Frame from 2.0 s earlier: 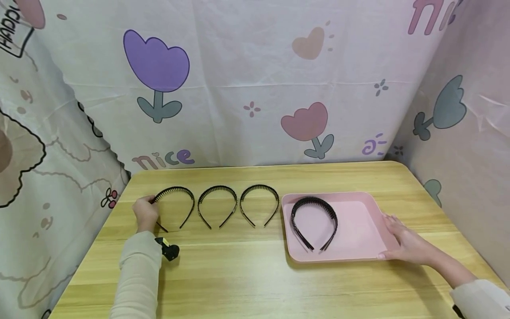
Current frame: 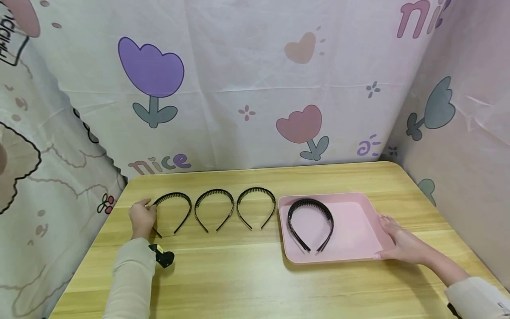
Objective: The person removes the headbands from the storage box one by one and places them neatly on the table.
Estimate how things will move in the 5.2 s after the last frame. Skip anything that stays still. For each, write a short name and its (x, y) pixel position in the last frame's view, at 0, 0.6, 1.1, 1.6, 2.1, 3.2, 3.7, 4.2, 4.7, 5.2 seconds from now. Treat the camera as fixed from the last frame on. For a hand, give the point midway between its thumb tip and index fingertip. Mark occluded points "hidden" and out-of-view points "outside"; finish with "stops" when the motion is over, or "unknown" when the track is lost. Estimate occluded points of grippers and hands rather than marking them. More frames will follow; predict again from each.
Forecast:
left hand: (142, 204) (152, 196) (168, 199) (182, 203) (196, 206) (236, 209) (256, 207) (277, 206) (292, 203) (295, 202)

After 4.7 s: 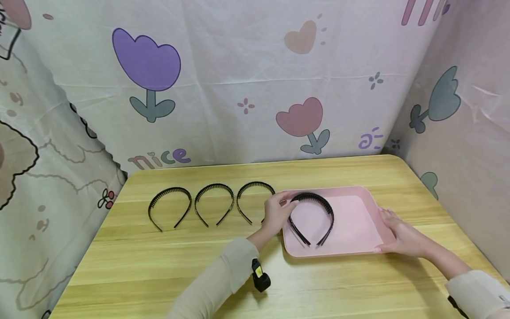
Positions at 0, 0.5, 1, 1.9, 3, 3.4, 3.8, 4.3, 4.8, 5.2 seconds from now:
black toothed headband: (309, 195) (309, 195) (309, 195) (314, 198) (309, 191) (302, 191) (293, 192) (277, 197) (263, 206) (257, 216)
left hand: (292, 198) (295, 197) (292, 202) (296, 205) (291, 197) (282, 199) (273, 200) (258, 206) (244, 216) (235, 226)

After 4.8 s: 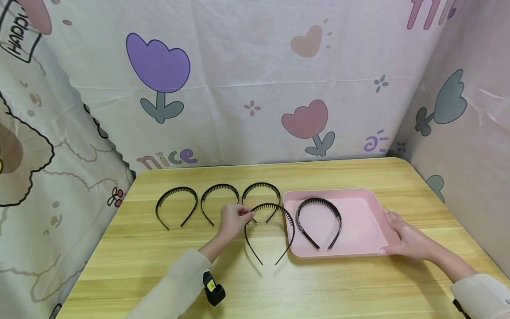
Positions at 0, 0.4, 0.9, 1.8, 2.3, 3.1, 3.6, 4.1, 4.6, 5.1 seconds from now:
black toothed headband: (269, 206) (262, 214) (258, 223) (261, 227) stops
left hand: (249, 215) (241, 225) (237, 234) (239, 240) (239, 243) (251, 219) (271, 204) (289, 200) (301, 198) (306, 200)

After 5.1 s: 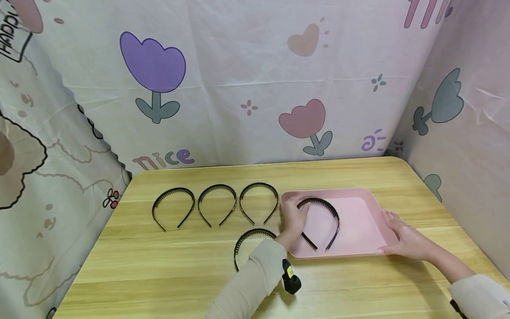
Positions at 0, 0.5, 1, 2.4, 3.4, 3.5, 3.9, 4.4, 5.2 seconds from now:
black toothed headband: (316, 200) (320, 201) (320, 202) (318, 197) (301, 191) (298, 191) (285, 192) (267, 195) (244, 206)
left hand: (304, 200) (303, 205) (300, 209) (299, 202) (281, 198) (277, 198) (264, 199) (246, 203) (223, 215)

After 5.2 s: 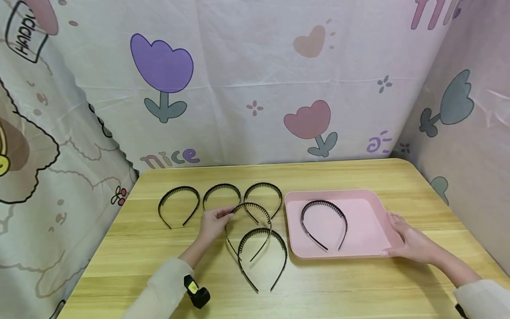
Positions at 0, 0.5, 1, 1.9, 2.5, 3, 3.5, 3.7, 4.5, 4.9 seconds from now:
black toothed headband: (249, 205) (239, 212) (228, 221) (213, 229) stops
left hand: (228, 214) (217, 222) (205, 231) (188, 241) (190, 243) (191, 244) (190, 234) (197, 224) (230, 205) (245, 202)

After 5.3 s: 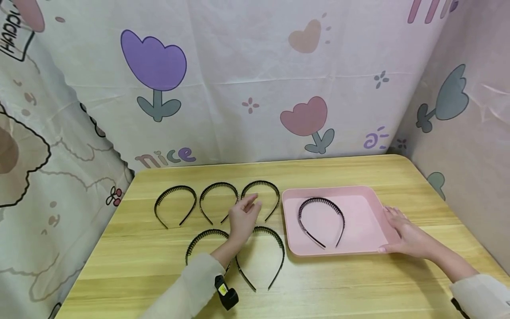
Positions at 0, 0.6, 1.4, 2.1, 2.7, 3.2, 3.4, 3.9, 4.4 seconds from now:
left hand: (255, 199) (279, 198) (299, 198) (301, 203) (298, 207) stops

